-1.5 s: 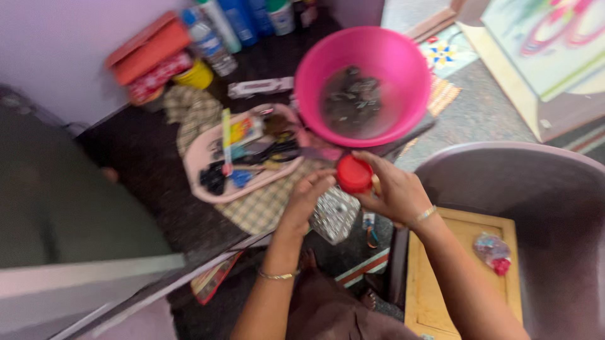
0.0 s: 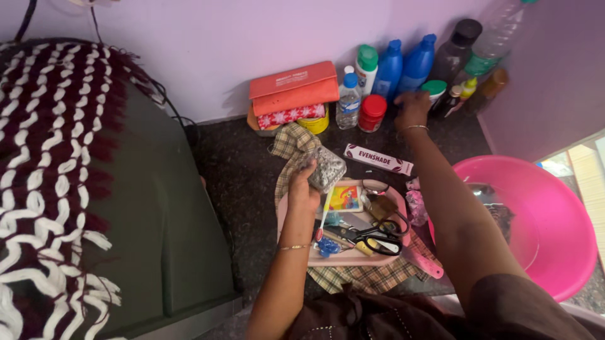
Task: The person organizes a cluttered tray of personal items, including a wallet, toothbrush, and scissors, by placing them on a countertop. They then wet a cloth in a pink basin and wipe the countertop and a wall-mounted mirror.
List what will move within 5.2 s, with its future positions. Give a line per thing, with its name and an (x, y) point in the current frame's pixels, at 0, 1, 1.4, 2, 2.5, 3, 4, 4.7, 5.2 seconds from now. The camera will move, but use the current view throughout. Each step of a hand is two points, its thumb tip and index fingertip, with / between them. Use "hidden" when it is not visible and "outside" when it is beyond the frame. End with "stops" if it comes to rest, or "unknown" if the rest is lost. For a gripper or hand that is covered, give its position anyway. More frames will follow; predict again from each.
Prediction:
small clear box of pins: (323, 169) (241, 175) (247, 142) (247, 104) (247, 111) stops
red and white patterned pouch: (291, 116) (291, 116) (266, 103) (265, 109) (282, 113) stops
pale pink tray of personal items: (342, 223) (342, 223) (342, 223) (342, 223) (342, 223) (340, 228) (312, 225) (304, 227) (299, 233)
white Evenshade carton: (378, 160) (378, 160) (378, 160) (378, 160) (378, 160) (378, 160) (378, 160) (378, 160) (328, 166)
small round pale pink bottle: hidden (414, 180) (414, 180) (414, 180) (414, 180) (414, 180) (339, 190) (310, 197) (289, 202)
crumpled pink and silver packet: (416, 204) (416, 204) (416, 204) (416, 204) (416, 204) (416, 204) (416, 204) (368, 216) (306, 237)
left hand: (312, 163)/(312, 156) (235, 173)/(233, 174) (242, 138)/(240, 142) (255, 123)/(250, 121) (267, 178)/(263, 174) (284, 211)/(282, 203) (280, 195)/(278, 185) (317, 188)/(323, 173) (255, 206)/(253, 195)
right hand: (405, 109)/(398, 99) (260, 131)/(235, 113) (279, 102)/(259, 76) (279, 100)/(259, 82) (292, 136)/(291, 122) (384, 172)/(383, 161) (341, 201)/(342, 178) (371, 226)/(370, 204) (332, 173)/(339, 161)

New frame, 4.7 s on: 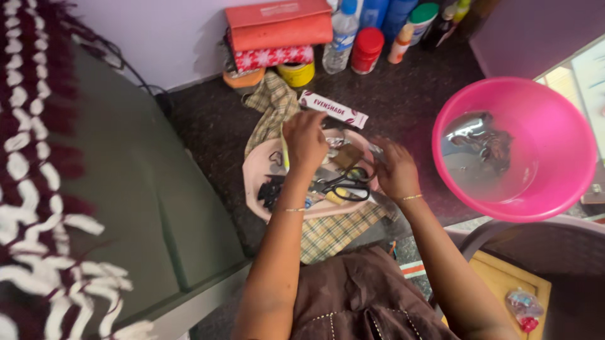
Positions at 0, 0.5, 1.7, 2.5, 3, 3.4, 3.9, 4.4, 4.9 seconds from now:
pale pink tray of personal items: (310, 176) (304, 183) (292, 167) stops
white Evenshade carton: (333, 109) (319, 116) (266, 143) stops
small round pale pink bottle: (312, 144) (291, 152) hidden hidden hidden hidden hidden hidden hidden
crumpled pink and silver packet: (376, 154) (314, 184) (314, 184) (314, 184) (314, 184) (314, 184) (314, 184) hidden hidden
clear plastic bag with red hair ties: (525, 308) (525, 308) (525, 308) (525, 308) (492, 288) (491, 306) (447, 272) (249, 194) (258, 182)
white tube: hidden hidden outside (469, 326) outside (492, 330) (486, 307) (248, 239) (266, 191)
left hand: (319, 133)/(324, 114) (255, 161)/(250, 149) (523, 291)/(538, 285) (500, 304)/(530, 306) (490, 293)/(498, 300) (490, 311)/(499, 292) (450, 280)/(432, 247) (257, 207)/(231, 189) (232, 187)/(212, 174)
right hand: (379, 165)/(377, 142) (330, 120)/(336, 106) (499, 295)/(505, 289) (457, 333)/(467, 326) outside (476, 322)/(475, 316) (462, 288)/(451, 248) (270, 214)/(264, 181) (275, 190)/(275, 155)

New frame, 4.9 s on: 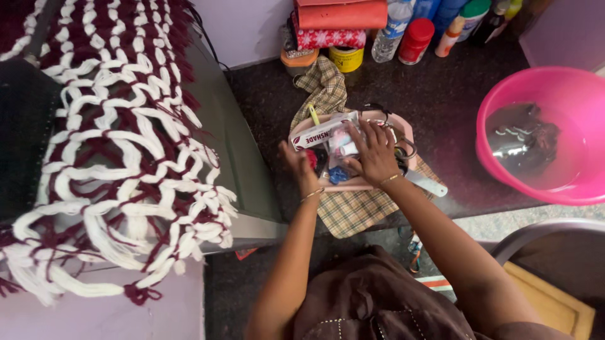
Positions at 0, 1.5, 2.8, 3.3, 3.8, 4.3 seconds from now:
clear plastic bag with red hair ties: (336, 146) (410, 92) stops
white tube: (352, 147) (406, 137) hidden hidden hidden hidden
pink basin with wet rag: (553, 135) (553, 135) outside outside outside outside
left hand: (304, 154)/(284, 143) (368, 139)/(352, 128) outside/(598, 317) outside outside outside
right hand: (346, 159)/(352, 125) (470, 166)/(464, 159) outside outside outside outside

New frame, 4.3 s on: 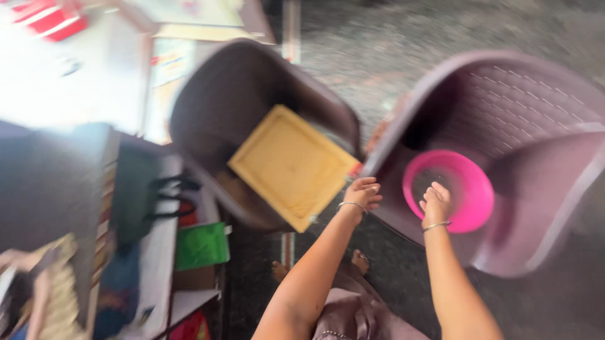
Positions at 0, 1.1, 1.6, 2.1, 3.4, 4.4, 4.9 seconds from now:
pale pink tray of personal items: hidden (94, 333) (110, 332) (112, 336) outside outside outside
left hand: (376, 187)/(374, 180) outside/(139, 338) outside outside outside outside outside
right hand: (428, 188)/(434, 181) (12, 329)/(23, 322) (44, 323)/outside (61, 236)/(54, 233) (59, 180)/(38, 174) outside (158, 289)/(155, 304)

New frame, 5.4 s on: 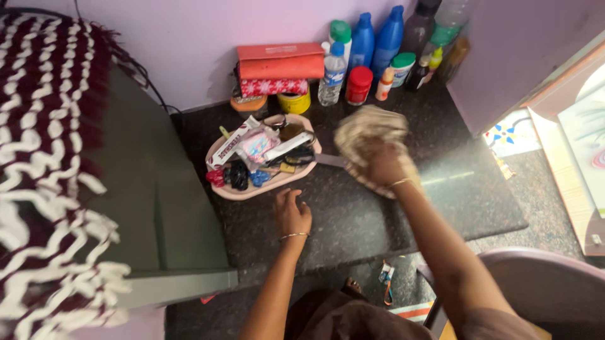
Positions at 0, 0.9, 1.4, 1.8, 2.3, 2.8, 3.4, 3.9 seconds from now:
beige checked cloth: (372, 144) (468, 204) (299, 267) (319, 240) stops
framed mirror with wooden back: outside outside outside outside outside (410, 332) outside outside
left hand: (302, 204)/(297, 192) (304, 236)/(300, 222) (273, 269)/(267, 255) (361, 309)/(357, 290) outside/(394, 328) (373, 336)/(360, 323) outside outside
right hand: (368, 161)/(368, 137) (435, 207)/(453, 189) (294, 284)/(297, 261) (367, 276)/(376, 262) outside outside outside outside

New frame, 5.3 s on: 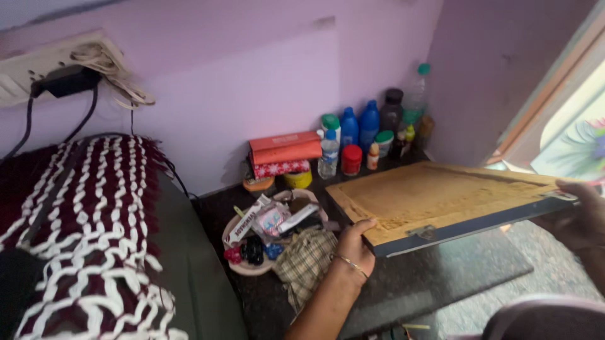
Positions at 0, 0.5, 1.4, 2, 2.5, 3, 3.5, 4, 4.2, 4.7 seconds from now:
pale pink tray of personal items: (274, 231) (274, 231) (274, 231) (274, 231) (274, 231) (274, 231) (290, 225) (356, 230) (398, 230) (421, 206)
beige checked cloth: (305, 263) (305, 263) (305, 263) (305, 263) (305, 263) (323, 244) (321, 279) (387, 295) (433, 293) (431, 270)
framed mirror with wooden back: (444, 200) (460, 120) (405, 107) (406, 101) (392, 119) stops
left hand: (371, 220)/(372, 207) (389, 127)/(369, 122) (366, 100)/(343, 88) (358, 138)/(337, 118) (337, 178)/(325, 166) (318, 237)/(303, 226) (286, 259)/(273, 264) (318, 260)/(313, 260) (371, 272)/(359, 256) (409, 252)/(398, 241)
right hand: (556, 184)/(533, 181) (502, 72)/(493, 76) (425, 57)/(434, 54) (438, 71)/(447, 67) (416, 144)/(418, 141) (340, 237)/(350, 224) (323, 250)/(320, 236) (391, 262)/(391, 249) (437, 261)/(439, 248) (454, 235)/(460, 221)

